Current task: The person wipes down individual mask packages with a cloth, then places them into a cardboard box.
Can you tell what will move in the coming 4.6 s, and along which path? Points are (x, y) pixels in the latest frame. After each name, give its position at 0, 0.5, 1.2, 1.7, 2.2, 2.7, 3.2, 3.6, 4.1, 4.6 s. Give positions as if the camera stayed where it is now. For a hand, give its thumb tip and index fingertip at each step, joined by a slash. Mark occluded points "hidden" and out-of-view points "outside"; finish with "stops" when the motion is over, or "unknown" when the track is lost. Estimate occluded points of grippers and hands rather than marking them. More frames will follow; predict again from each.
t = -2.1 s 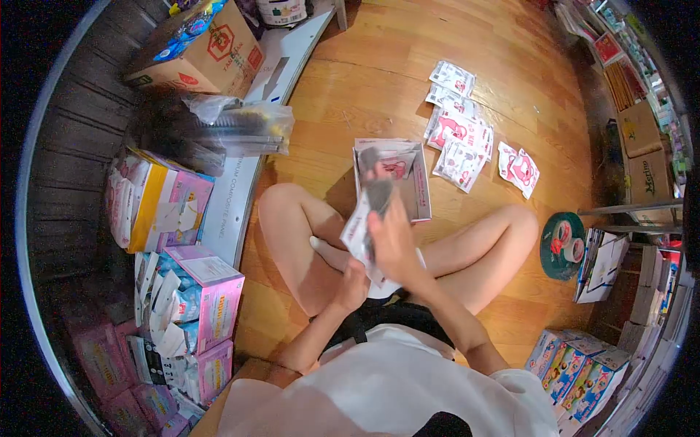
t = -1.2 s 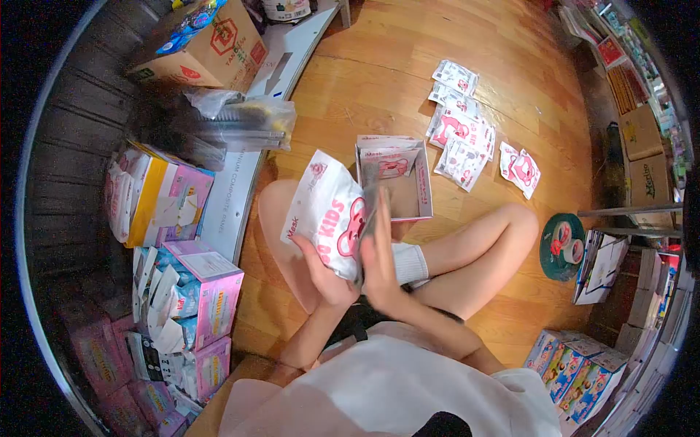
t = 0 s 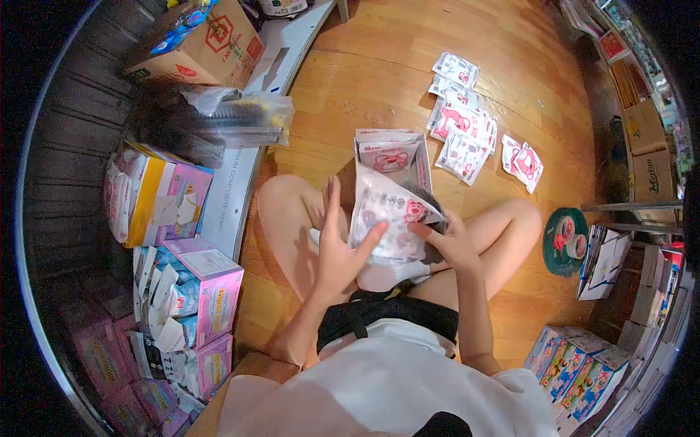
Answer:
gray cleaning cloth: (429, 210) (447, 206) (392, 175) (372, 207) (365, 225) (469, 221) (471, 225) (427, 165) (457, 163) (481, 170)
white and pink mask package: (390, 219) (361, 205) (368, 208) (343, 214) (349, 229) (414, 241) (429, 223) (393, 169) (387, 165) (388, 161)
left hand: (379, 228)/(349, 186) (337, 203)/(366, 190) (326, 226)/(362, 199) (345, 230)/(358, 206) (357, 239)/(356, 211) (392, 243)/(392, 224) (400, 222)/(399, 209) (346, 187)/(342, 174) (387, 205)/(390, 198) (402, 190)/(399, 182)
right hand: (409, 226)/(408, 211) (467, 221)/(446, 183) (365, 221)/(386, 164) (337, 255)/(345, 196) (341, 264)/(351, 205) (449, 220)/(452, 210) (470, 230)/(460, 213) (434, 169)/(421, 161) (428, 165)/(414, 154) (478, 153)/(481, 142)

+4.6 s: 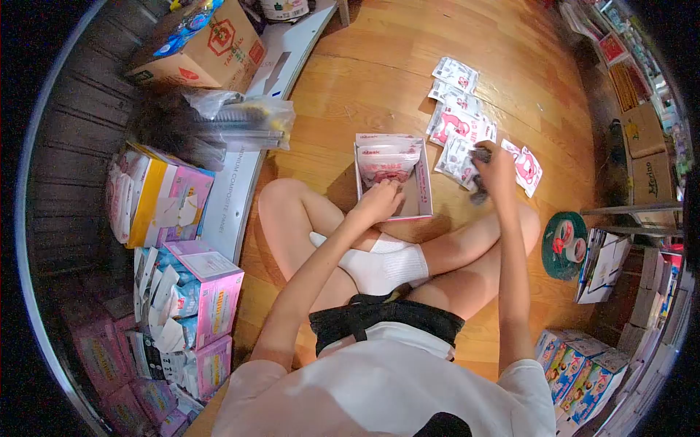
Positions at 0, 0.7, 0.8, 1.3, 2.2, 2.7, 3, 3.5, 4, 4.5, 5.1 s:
gray cleaning cloth: (480, 175) (481, 189) (480, 190) (491, 183) (451, 230) (436, 232) (442, 228) (396, 179) (388, 187) (365, 210) (386, 194)
white and pink mask package: (457, 161) (467, 162) (466, 163) (476, 164) (405, 280) (406, 280) (404, 245) (398, 249) (386, 237) (398, 198) (365, 204)
left hand: (401, 194)/(399, 186) (356, 246)/(360, 234) (363, 245)/(368, 233) (363, 243)/(369, 228) (400, 257)/(396, 246) (374, 235)/(398, 238) (350, 206)/(378, 188) (360, 223)/(386, 204) (359, 227)/(387, 205) (339, 220)/(371, 197) (324, 213)/(334, 180)
right hand: (476, 158)/(479, 146) (472, 159)/(479, 165) (468, 164)/(480, 163) (485, 164)/(487, 161) (428, 263)/(429, 241) (416, 240)/(416, 229) (445, 230)/(441, 194) (388, 207)/(392, 172) (382, 209)/(385, 173) (359, 243)/(361, 203) (383, 213)/(395, 177)

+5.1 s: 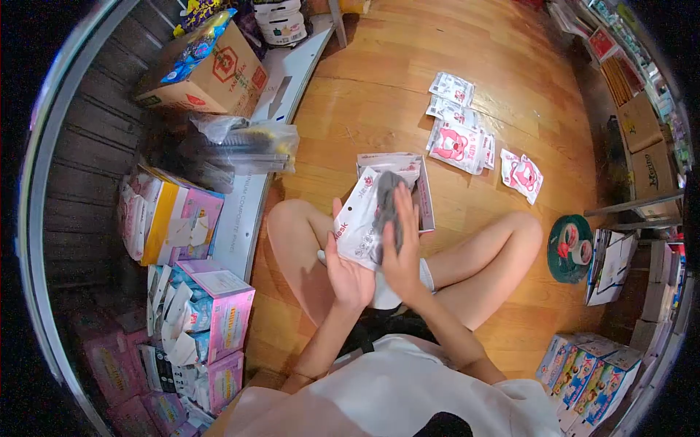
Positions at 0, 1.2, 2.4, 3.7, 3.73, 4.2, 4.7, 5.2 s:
gray cleaning cloth: (386, 211) (413, 222) (371, 217) (359, 236) (360, 236) (382, 240) (380, 238) (358, 228)
white and pink mask package: (364, 221) (360, 220) (356, 225) (392, 240) (392, 240) (392, 237) (377, 256) (386, 250)
left hand: (329, 230)/(337, 199) (311, 223)/(327, 202) (338, 221)/(363, 198) (349, 233)/(372, 225) (347, 232)/(371, 223) (346, 231)/(377, 224) (357, 239)/(375, 232) (350, 250)/(373, 233)
right hand: (383, 229)/(394, 194) (401, 213)/(396, 204) (385, 242)/(383, 207) (366, 261)/(361, 230) (367, 262)/(363, 230) (376, 272)/(374, 239) (393, 252)/(388, 223) (368, 246)/(360, 219)

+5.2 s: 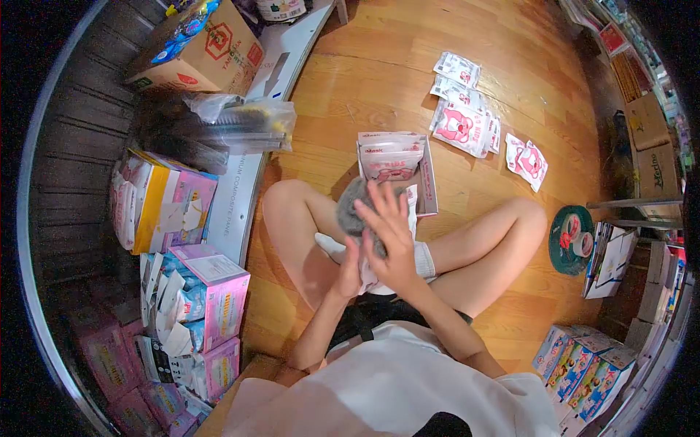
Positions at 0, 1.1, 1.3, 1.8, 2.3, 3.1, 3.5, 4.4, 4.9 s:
gray cleaning cloth: (359, 212) (442, 241) (443, 241) (453, 250) (467, 185) (432, 170) (431, 167) (480, 173) (522, 210)
white and pink mask package: (388, 235) (386, 254) (386, 260) (389, 264) (406, 196) (394, 175) (391, 174) (396, 170) (389, 166)
white and pink mask package: (460, 128) (460, 128) (460, 128) (460, 128) (460, 128) (460, 128) (460, 128) (463, 128) (500, 165)
left hand: (350, 234)/(374, 217) (367, 242)/(369, 231) (368, 241)/(371, 232) (370, 247)/(374, 239) (381, 171)/(376, 159) (371, 175)/(368, 165) (405, 200)/(402, 191) (412, 197)/(404, 189) (424, 203)/(418, 164)
right hand: (370, 231)/(361, 202) (422, 231)/(423, 226) (425, 230)/(425, 227) (431, 246)/(432, 238) (452, 173)/(453, 166) (426, 168)/(427, 162) (423, 167)/(424, 160) (481, 151)/(486, 156) (515, 190)/(512, 189)

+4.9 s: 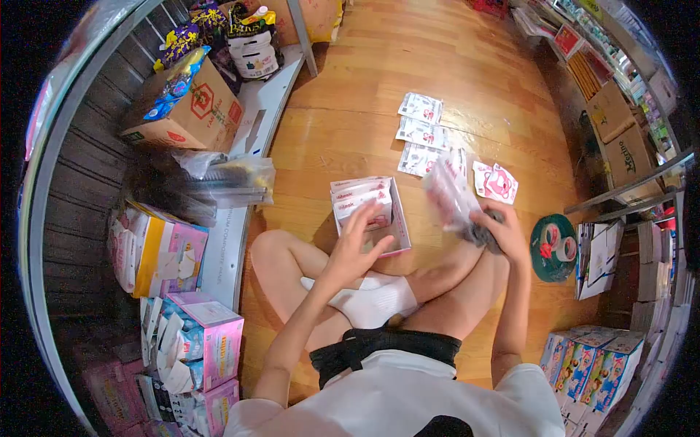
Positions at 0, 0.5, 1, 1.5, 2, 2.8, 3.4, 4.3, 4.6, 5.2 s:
gray cleaning cloth: (483, 231) (457, 220) (362, 226) (344, 226) (361, 233) (350, 243) (362, 232) (428, 245) (358, 275) (368, 237)
white and pink mask package: (452, 194) (369, 273) (350, 273) (337, 271) (335, 271) (347, 283) (346, 271) (356, 270) (370, 254) (347, 277)
left hand: (391, 239)/(381, 205) (348, 271)/(368, 259) (324, 266)/(357, 245) (313, 269)/(342, 245) (316, 267)/(348, 249) (328, 279)/(355, 264) (324, 274)/(355, 254) (339, 261)/(353, 249) (314, 281)/(349, 251) (319, 269)/(352, 247)
right hand: (474, 213)/(472, 213) (464, 201)/(458, 204) (362, 258)/(357, 222) (349, 252)/(344, 218) (365, 245)/(365, 216) (362, 255)/(347, 238) (364, 254)/(365, 225) (419, 244)/(422, 231) (334, 305)/(328, 269) (364, 253)/(360, 223)

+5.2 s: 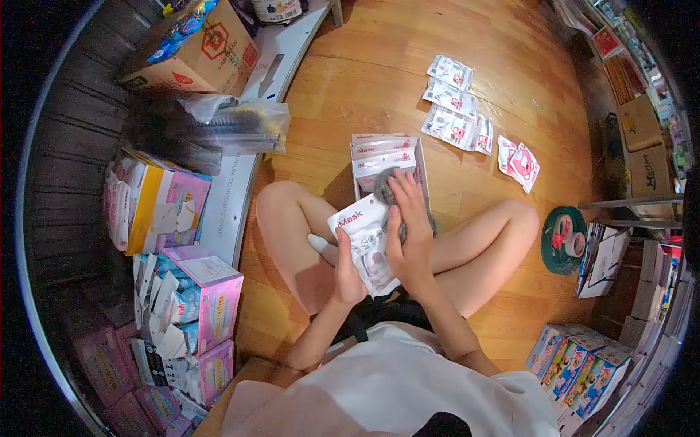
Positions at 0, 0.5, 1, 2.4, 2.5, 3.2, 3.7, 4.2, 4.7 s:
gray cleaning cloth: (396, 199) (391, 218) (405, 219) (453, 245) (452, 245) (446, 247) (476, 196) (472, 167) (457, 271)
white and pink mask package: (369, 243) (355, 226) (341, 231) (399, 179) (399, 182) (391, 185) stops
white and pink mask package: (448, 127) (448, 127) (448, 127) (448, 127) (448, 127) (448, 127) (448, 127) (461, 127) (427, 210)
left hand: (337, 230)/(374, 208) (317, 223)/(350, 203) (287, 235)/(316, 211) (379, 189)/(378, 174) (379, 192)/(380, 176) (371, 189)/(369, 164) (370, 203)/(359, 175) (330, 234)/(312, 212) (438, 252)/(423, 198)
right hand: (388, 216)/(390, 182) (374, 246)/(380, 212) (401, 217)/(406, 195) (451, 223)/(452, 211) (449, 223)/(449, 210) (441, 225)/(442, 213) (482, 170)/(484, 166) (480, 140)/(475, 139) (455, 251)/(433, 228)

